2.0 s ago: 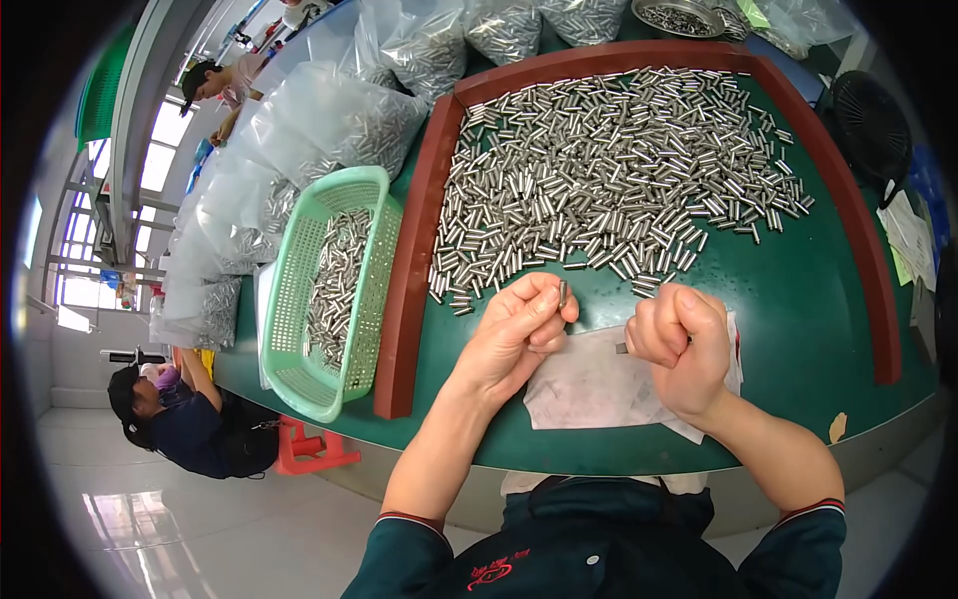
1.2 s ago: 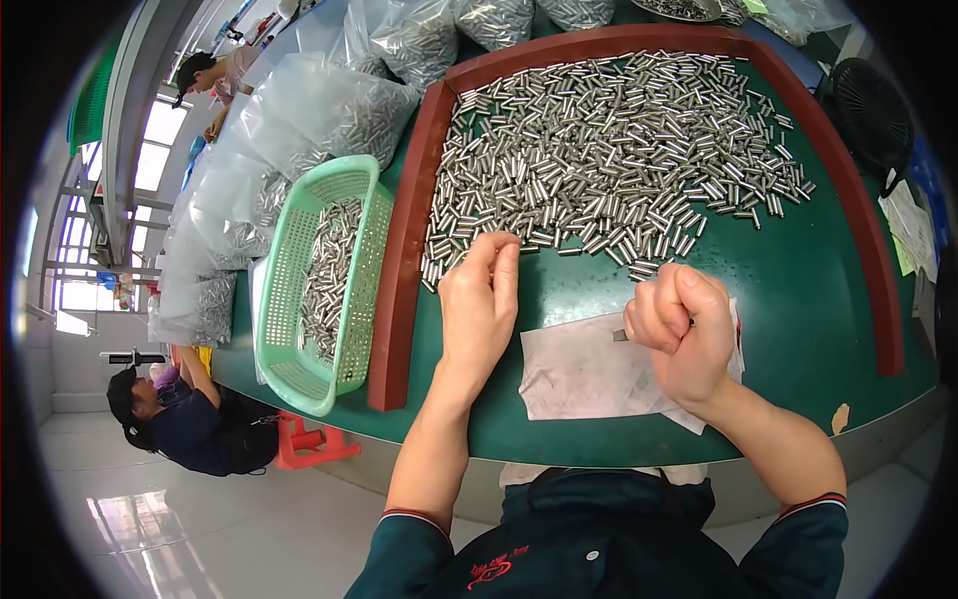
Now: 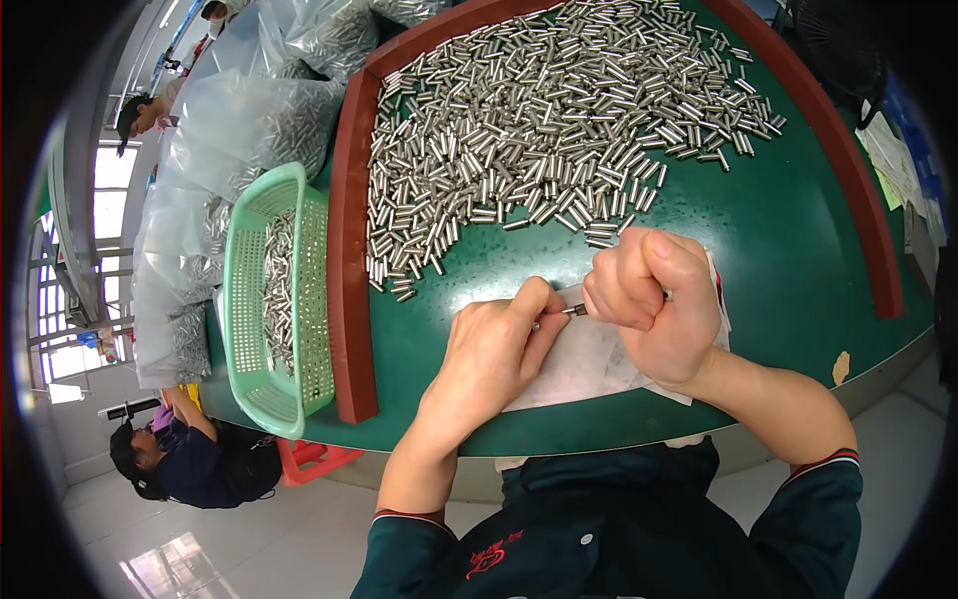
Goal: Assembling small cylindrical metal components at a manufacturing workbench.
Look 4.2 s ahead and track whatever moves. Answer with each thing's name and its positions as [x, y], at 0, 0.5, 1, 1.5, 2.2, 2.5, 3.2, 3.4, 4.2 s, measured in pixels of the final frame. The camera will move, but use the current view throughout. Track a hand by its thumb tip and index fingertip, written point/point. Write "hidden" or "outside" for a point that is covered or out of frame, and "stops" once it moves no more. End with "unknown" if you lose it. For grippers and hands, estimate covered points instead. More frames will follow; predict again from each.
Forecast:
small steel pin: [567, 311] [568, 311] [565, 313] [556, 307] [493, 265] hidden hidden hidden hidden
small steel pin: [516, 225] [516, 225] [516, 225] [516, 225] [516, 225] [518, 225] [562, 322] [560, 320] [574, 320]
left hand: [556, 318]/[541, 315] [554, 319]/[543, 316] [556, 316]/[541, 315] [544, 312]/[531, 313] [464, 246]/[500, 262] [510, 242]/[505, 228] [548, 327]/[539, 321] [556, 334]/[533, 327] [553, 331]/[551, 322]
right hand: [648, 227]/[655, 304] [646, 237]/[653, 310] [612, 267]/[625, 335] [652, 235]/[667, 302] [660, 223]/[669, 296] unknown

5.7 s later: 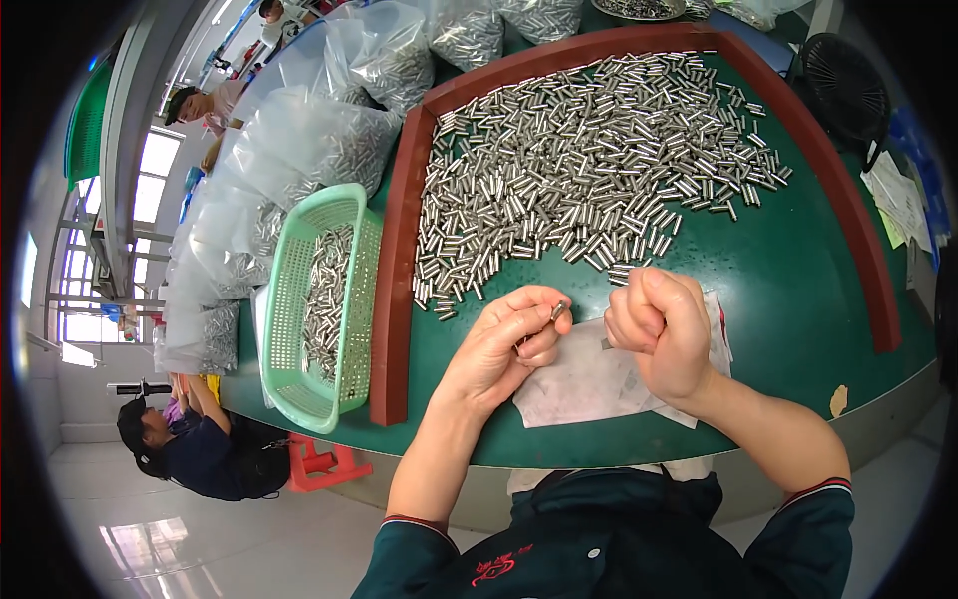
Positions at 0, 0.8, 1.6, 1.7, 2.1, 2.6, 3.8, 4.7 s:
few small steel pins: hidden hidden hidden hidden [529, 269] [532, 268] [539, 281] [576, 343]
left hand: [542, 309]/[557, 304] [481, 281]/[504, 286] [489, 268]/[488, 250] [501, 265]/[505, 249] [517, 278]/[523, 264] [525, 275]/[525, 264] [539, 290]/[528, 284] [571, 351]/[563, 341]

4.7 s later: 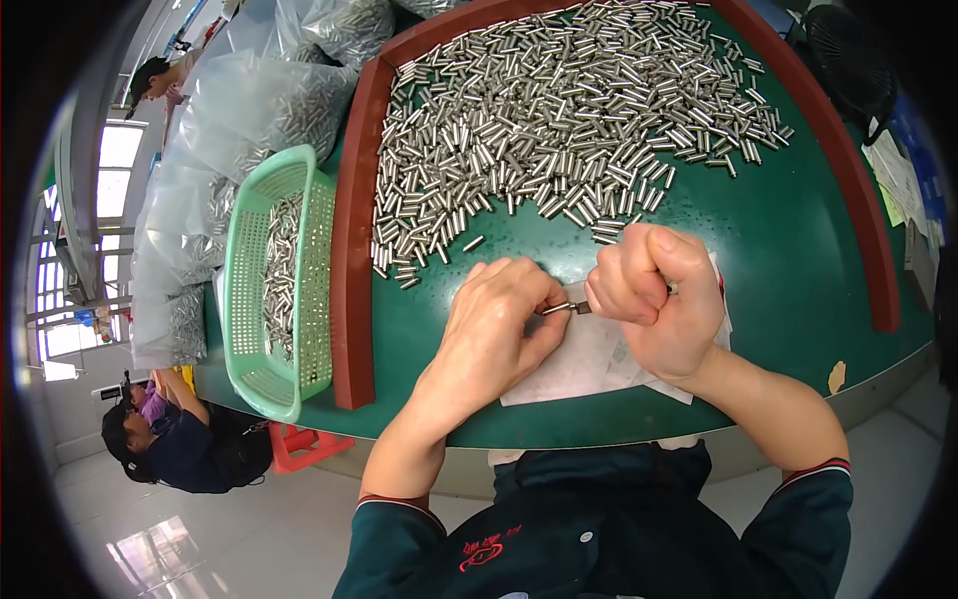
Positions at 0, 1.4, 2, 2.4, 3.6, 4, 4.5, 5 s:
few small steel pins: [557, 308] [564, 314] [564, 315] [569, 314] [517, 245] [504, 245] [460, 247] hidden
left hand: [552, 318]/[543, 307] [556, 325]/[554, 305] [555, 325]/[552, 311] [562, 325]/[553, 314] [497, 235]/[527, 230] [487, 229]/[526, 229] [425, 217]/[453, 237] [465, 242]/[453, 237]

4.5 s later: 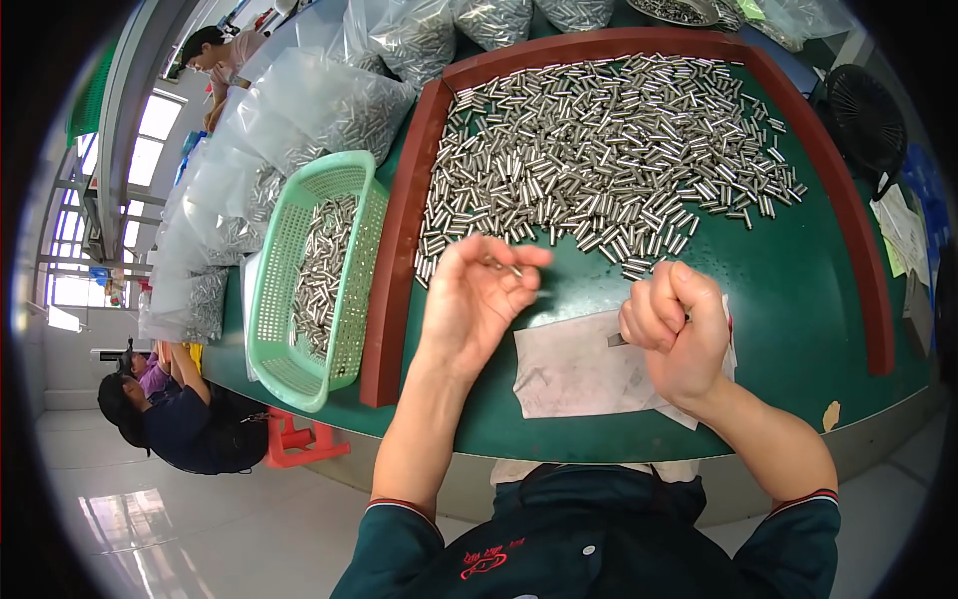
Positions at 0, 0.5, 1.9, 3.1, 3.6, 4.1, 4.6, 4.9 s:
small steel pin: hidden [510, 255] [598, 337] [599, 337] [569, 305] hidden hidden hidden
left hand: [477, 237]/[501, 258] [506, 265]/[495, 259] [581, 343]/[577, 338] [584, 343]/[574, 345] [556, 303]/[559, 304] [500, 240]/[528, 272] [339, 263]/[298, 236] [657, 168]/[657, 130]
right hand: [671, 269]/[678, 328] [670, 268]/[678, 327] [679, 265]/[679, 331] [653, 303]/[659, 350] [667, 280]/[675, 335] [664, 277]/[673, 333] [651, 287]/[663, 341] [640, 318]/[647, 358]

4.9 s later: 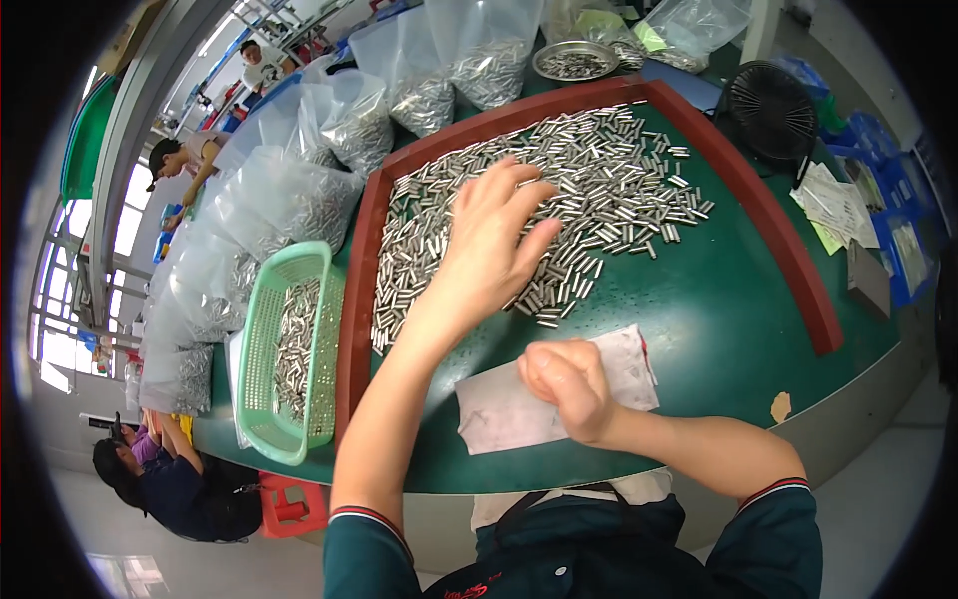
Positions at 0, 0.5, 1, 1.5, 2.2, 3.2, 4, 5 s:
small flat metal hand tool: hidden hidden hidden hidden hidden [558, 335] [542, 351] [533, 369]
small steel pin: hidden hidden hidden hidden hidden hidden [483, 327] [537, 380]
large pile of steel pins: [539, 210] [518, 200] [513, 212] [518, 219] [508, 236] [510, 243] stops
left hand: [545, 230]/[541, 197] [691, 226]/[690, 209] [599, 218]/[591, 197] [542, 267]/[536, 240] [493, 358]/[500, 307] [439, 321]/[432, 290] [484, 339]/[473, 331] [523, 388]/[514, 386]
right hand: [533, 358]/[554, 389] [521, 378]/[540, 400] [522, 375]/[537, 395] [523, 373]/[536, 392] [529, 414]/[548, 426] [617, 311]/[622, 357] [582, 361]/[596, 390] [583, 307]/[594, 360]

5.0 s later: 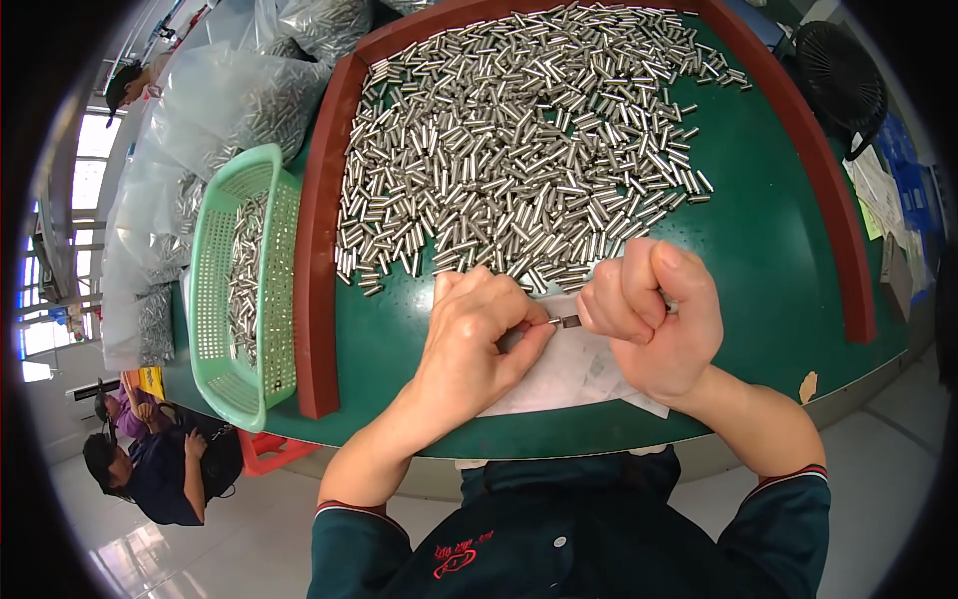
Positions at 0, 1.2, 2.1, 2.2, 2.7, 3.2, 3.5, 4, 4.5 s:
small steel pin: [555, 322] [552, 319] [523, 298] [521, 294] hidden hidden hidden hidden hidden
left hand: [535, 331]/[525, 329] [535, 327]/[529, 325] [508, 289]/[536, 288] [505, 285]/[537, 285] [499, 284]/[497, 293] [526, 326]/[522, 317] [539, 335]/[536, 330] [540, 334]/[535, 332] [533, 334]/[527, 336]
right hand: [659, 241]/[655, 316] [614, 266]/[624, 327] [624, 253]/[638, 316] [624, 253]/[638, 316] [625, 250]/[639, 315] [633, 252]/[643, 315] [651, 240]/[654, 314] [648, 249]/[649, 327] [634, 264]/[634, 337]

